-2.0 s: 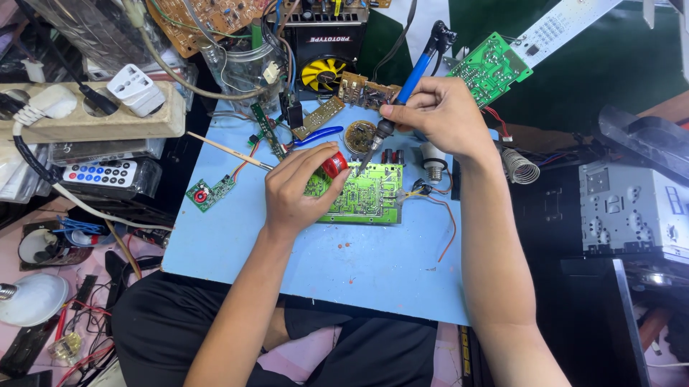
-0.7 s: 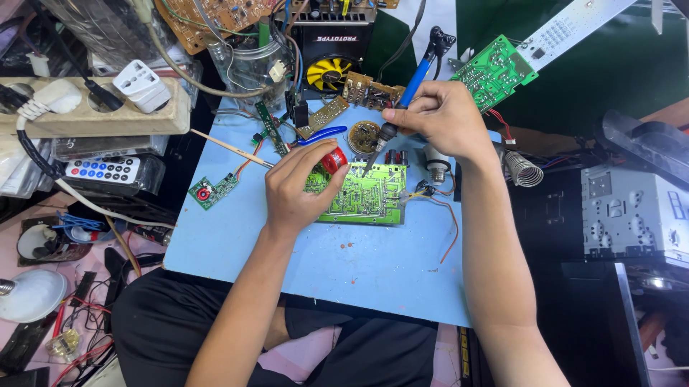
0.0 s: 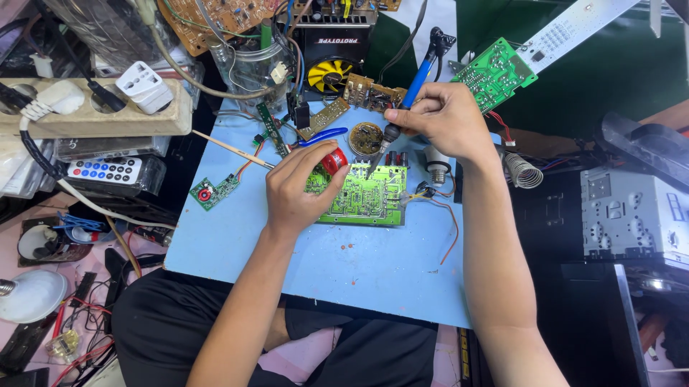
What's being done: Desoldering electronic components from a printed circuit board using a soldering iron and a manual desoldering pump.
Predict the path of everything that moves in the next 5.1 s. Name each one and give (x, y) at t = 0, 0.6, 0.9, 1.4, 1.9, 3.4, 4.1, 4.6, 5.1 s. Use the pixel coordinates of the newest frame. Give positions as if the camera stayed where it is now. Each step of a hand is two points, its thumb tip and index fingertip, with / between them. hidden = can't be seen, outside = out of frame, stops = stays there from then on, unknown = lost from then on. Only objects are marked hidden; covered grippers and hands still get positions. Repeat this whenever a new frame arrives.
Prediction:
red solder wire spool: (334, 161) (334, 161) (333, 161) (334, 160) (332, 159) (282, 135) (283, 137) (285, 141) (287, 141)
left hand: (348, 165)/(338, 148) (347, 166)/(338, 149) (348, 165)/(338, 148) (348, 165)/(338, 149) (346, 166)/(336, 148) (284, 137)/(278, 126) (287, 138)/(280, 129) (289, 143)/(283, 132) (292, 144)/(286, 134)
right hand: (392, 117)/(404, 112) (387, 117)/(402, 113) (389, 114)/(403, 111) (390, 114)/(404, 111) (390, 111)/(403, 107) (411, 119)/(416, 82) (403, 116)/(417, 90) (407, 106)/(430, 91) (402, 108)/(424, 92)

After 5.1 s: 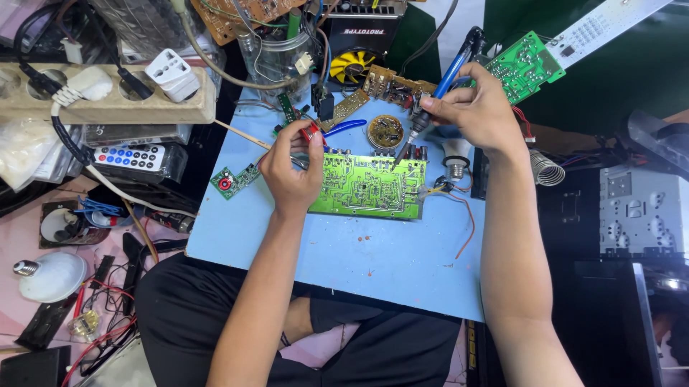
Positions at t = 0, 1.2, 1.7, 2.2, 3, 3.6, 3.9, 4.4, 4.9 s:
blue-handled soldering iron: (434, 99) (434, 98) (434, 99) (433, 99) (435, 104) (449, 108) (450, 110) (452, 110) (451, 101)
right hand: (425, 102)/(447, 86) (424, 101)/(447, 82) (424, 102)/(445, 86) (427, 104)/(436, 76) (435, 104)/(444, 79) (456, 102)/(457, 71) (459, 105)/(463, 73) (459, 107)/(465, 76) (459, 93)/(466, 76)

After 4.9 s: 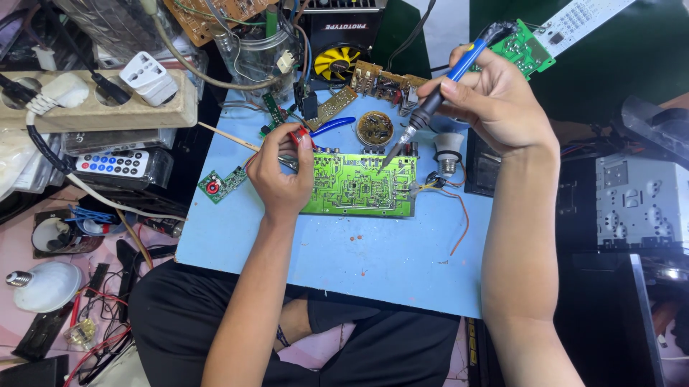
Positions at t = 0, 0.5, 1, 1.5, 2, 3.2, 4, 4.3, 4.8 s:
blue-handled soldering iron: (437, 96) (437, 94) (438, 94) (435, 88) (441, 86) (415, 95) (410, 97) stops
red solder wire spool: (299, 138) (300, 137) (300, 137) (287, 129) (324, 144) (334, 148) stops
left hand: (302, 139)/(298, 128) (302, 139)/(298, 128) (302, 139)/(298, 129) (298, 135)/(284, 121) (333, 149)/(321, 132) (344, 156)/(338, 130) (351, 158)/(342, 134) stops
right hand: (444, 87)/(451, 70) (442, 79)/(453, 67) (441, 79)/(454, 68) (435, 80)/(445, 70) (436, 77)/(439, 75) (409, 88)/(431, 94) (400, 90)/(428, 96) stops

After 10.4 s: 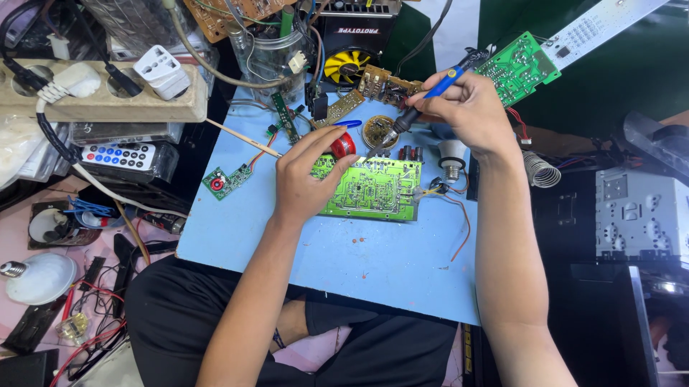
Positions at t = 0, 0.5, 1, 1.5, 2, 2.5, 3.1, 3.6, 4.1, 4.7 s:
right hand: (420, 103)/(422, 90) (426, 107)/(434, 90) (427, 108)/(435, 90) (425, 108)/(433, 90) (425, 109)/(434, 90) (427, 110)/(436, 89) (432, 105)/(442, 88) (425, 104)/(437, 81) stops

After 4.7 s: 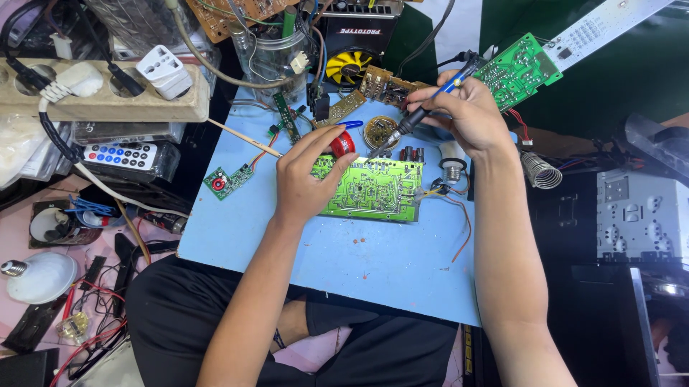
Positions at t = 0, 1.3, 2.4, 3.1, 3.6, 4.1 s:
red solder wire spool: (341, 144) (341, 144) (335, 137) stops
left hand: (354, 156)/(342, 129) (354, 154)/(342, 129) (341, 150)/(337, 122) (326, 140)/(329, 128) (333, 144)/(330, 126) (327, 146)/(326, 129)
right hand: (429, 104)/(439, 82) (428, 104)/(439, 80) (426, 88)/(428, 70) stops

